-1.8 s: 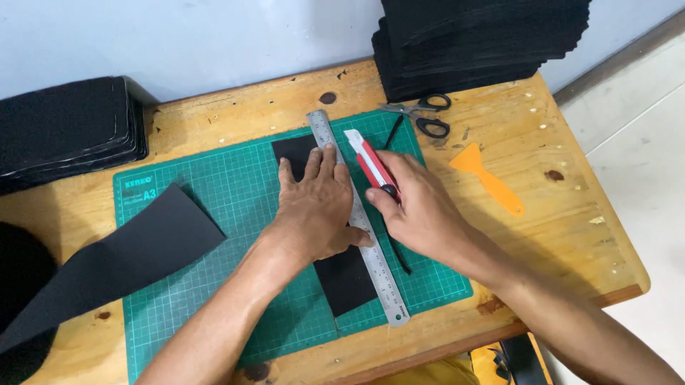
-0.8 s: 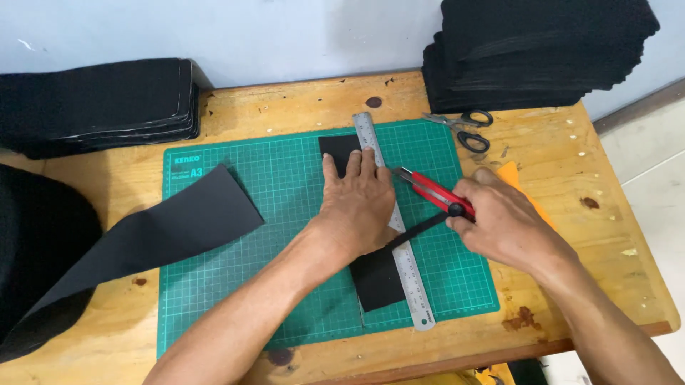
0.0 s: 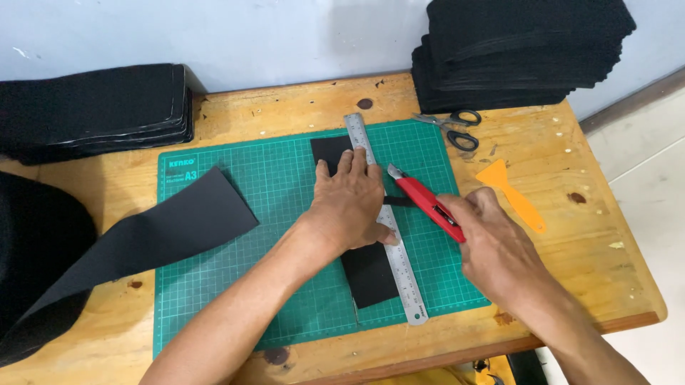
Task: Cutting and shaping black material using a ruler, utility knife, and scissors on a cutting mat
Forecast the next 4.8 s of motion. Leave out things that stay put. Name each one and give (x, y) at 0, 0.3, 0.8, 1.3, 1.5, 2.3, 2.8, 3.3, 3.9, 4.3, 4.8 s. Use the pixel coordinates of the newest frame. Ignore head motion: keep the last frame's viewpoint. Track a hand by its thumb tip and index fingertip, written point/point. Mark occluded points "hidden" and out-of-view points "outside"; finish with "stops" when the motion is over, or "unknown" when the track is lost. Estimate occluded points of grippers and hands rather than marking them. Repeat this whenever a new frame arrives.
black rectangular fabric piece: (362, 255) (362, 255) (362, 255) (362, 255) (358, 218) (308, 150) (302, 168) (303, 171) (301, 167) (298, 164) (305, 167)
steel ruler: (387, 219) (387, 218) (387, 220) (384, 216) (382, 211) (430, 184) stops
red utility knife: (430, 206) (469, 197) stops
thin black fabric strip: (400, 201) (455, 211) (614, 340) hidden hidden hidden hidden hidden hidden hidden hidden
orange plastic scraper: (511, 195) (511, 195) (511, 195) (511, 195) (511, 195) (504, 183) (511, 173) (387, 192) (329, 191) (312, 199) (346, 227)
left hand: (392, 242)/(371, 172) (394, 242)/(372, 166) (396, 234)/(373, 162) (337, 162)/(313, 119) (334, 166)/(315, 126) (272, 108)/(246, 120) (307, 161)/(278, 76) (314, 179)/(300, 118) stops
right hand: (467, 248)/(439, 204) (508, 259)/(482, 211) (599, 323)/(594, 281) (374, 268)/(372, 229) (371, 238)/(363, 202) (498, 194)/(512, 186) (512, 193)/(528, 193) (391, 192)/(396, 167) (340, 192)/(305, 117) (317, 209)/(303, 194) (334, 242)/(330, 245)

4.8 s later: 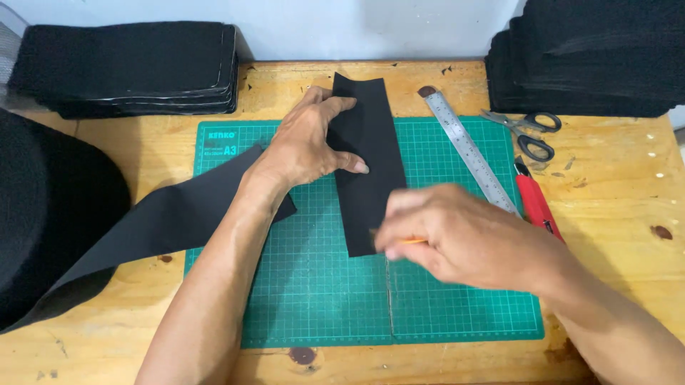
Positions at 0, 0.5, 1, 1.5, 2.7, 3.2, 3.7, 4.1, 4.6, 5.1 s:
black rectangular fabric piece: (375, 168) (371, 167) hidden (453, 187) (419, 249) (414, 246) (421, 254) (417, 247) (410, 255) (406, 236)
orange plastic scraper: (409, 242) (441, 219) (575, 120) (630, 71) (403, 151) (430, 238) (380, 159) (409, 244) (356, 161) (378, 217)
left hand: (366, 173)/(351, 100) (366, 164)/(346, 97) (333, 55)/outside (416, 243)/(438, 236) (420, 361)/(449, 309) (416, 334)/(450, 308) (410, 341)/(450, 310) (418, 334)/(449, 311) (408, 340)/(449, 309) (415, 331)/(440, 315)
right hand: (386, 252)/(379, 252) (419, 224)/(409, 216) (591, 92)/(580, 77) (622, 70)/(610, 52) (408, 172)/(404, 148) (439, 273)/(426, 236) (388, 178)/(375, 158) (420, 278)/(407, 244) (367, 181)/(355, 157) (395, 247)/(379, 215)

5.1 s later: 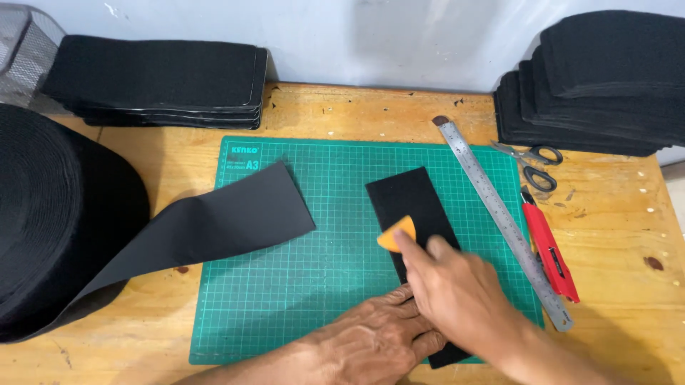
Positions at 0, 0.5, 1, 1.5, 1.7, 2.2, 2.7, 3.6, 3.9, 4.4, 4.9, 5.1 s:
black rectangular fabric piece: (426, 255) (416, 268) (419, 267) (421, 264) (423, 263) (435, 261) (428, 266) (412, 240) (407, 242) (407, 242) (396, 238) (401, 232)
orange plastic scraper: (398, 235) (402, 212) (400, 202) (443, 261) (444, 258) (426, 165) (460, 237) (472, 265) (468, 255) (403, 255) (374, 217) (366, 233)
left hand: (430, 348)/(455, 332) (419, 361)/(463, 325) (426, 354)/(460, 323) (430, 345)/(461, 321) (430, 343)/(461, 321) (428, 331)/(460, 307) (435, 352)/(421, 254) (409, 298)/(373, 228) (426, 336)/(370, 253) (415, 356)/(376, 266) (414, 363)/(369, 272) (413, 369)/(368, 276)
right hand: (410, 264)/(395, 233) (414, 232)/(396, 211) (408, 225)/(398, 199) (456, 296)/(441, 259) (456, 290)/(442, 254) (437, 182)/(426, 156) (472, 268)/(457, 233) (486, 300)/(473, 261) (481, 289)/(468, 252) (416, 286)/(401, 254) (386, 236)/(373, 211) (373, 264)/(366, 230)

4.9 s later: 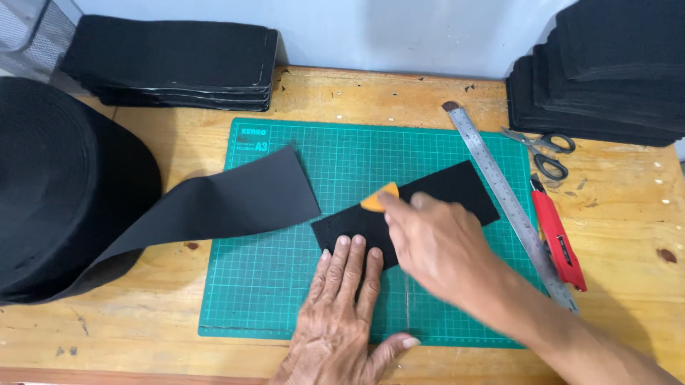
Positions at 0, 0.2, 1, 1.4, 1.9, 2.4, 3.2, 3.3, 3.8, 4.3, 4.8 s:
black rectangular fabric piece: (401, 219) (407, 214) (405, 219) (405, 221) (408, 213) (409, 233) (403, 218) (412, 221) (404, 221) stops
orange plastic scraper: (381, 199) (373, 215) (351, 232) (342, 235) (340, 212) (382, 249) (448, 188) (450, 185) (445, 242) (430, 250) (418, 253)
left hand: (415, 340)/(374, 252) (414, 346)/(373, 256) (413, 361)/(371, 273) (409, 359)/(371, 278) (406, 351)/(372, 277) (384, 340)/(367, 269) (435, 369)/(421, 289) (462, 377)/(447, 296) (468, 371)/(445, 288) (440, 335)/(444, 288) (425, 324)/(442, 293)
right hand: (392, 218)/(380, 194) (378, 245)/(372, 212) (359, 261)/(352, 229) (353, 267)/(342, 231) (349, 233)/(338, 208) (402, 273)/(378, 250) (453, 212)/(439, 184) (454, 207)/(440, 181) (455, 275)/(441, 240) (442, 284)/(427, 249) (429, 289)/(416, 253)

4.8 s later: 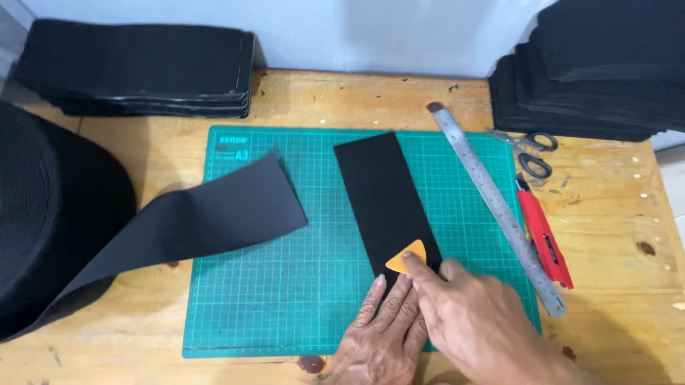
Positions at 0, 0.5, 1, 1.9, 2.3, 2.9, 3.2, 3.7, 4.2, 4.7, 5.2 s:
black rectangular fabric piece: (392, 225) (394, 225) (398, 226) (418, 245) (408, 253) (418, 252) (417, 249) (417, 253) (420, 260) stops
orange plastic scraper: (408, 258) (395, 261) (391, 270) (410, 249) (387, 188) (421, 197) (436, 219) (436, 246) (444, 252) (450, 223) (433, 216)
left hand: (417, 330)/(434, 298) (415, 334)/(429, 299) (415, 332)/(427, 298) (428, 333)/(444, 305) (425, 337)/(443, 297) (427, 328)/(442, 296) (426, 327)/(443, 293) (430, 322)/(445, 295) (432, 330)/(448, 296) (431, 325)/(448, 293) (432, 321)/(450, 292)
right hand: (420, 294)/(406, 258) (413, 299)/(392, 261) (405, 307)/(392, 270) (420, 279)/(402, 246) (393, 204)/(373, 189) (424, 215)/(411, 200) (443, 245)/(431, 212) (443, 282)/(434, 246) (452, 281)/(439, 248) (459, 248)/(443, 221) (442, 244)/(427, 214)

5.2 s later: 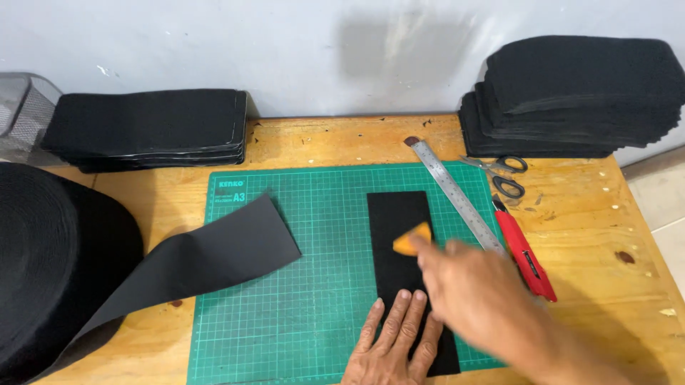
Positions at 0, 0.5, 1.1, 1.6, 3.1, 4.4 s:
black rectangular fabric piece: (410, 280) (406, 278) (405, 282) (423, 306) (396, 182) (372, 241)
orange plastic scraper: (413, 240) (401, 241) (380, 226) (546, 200) (587, 233) (587, 233)
black-handled scissors: (497, 172) (497, 172) (497, 172) (497, 172) hidden (511, 175)
left hand: (423, 342)/(438, 312) (428, 338)/(439, 314) (425, 342)/(440, 317) outside/(440, 345) (377, 190)/(366, 175) (372, 189)/(374, 179)
right hand: (426, 266)/(411, 238) (413, 269)/(400, 240) (385, 249)/(377, 225) (543, 206)/(555, 189) (456, 182)/(467, 155) (517, 190)/(527, 180)

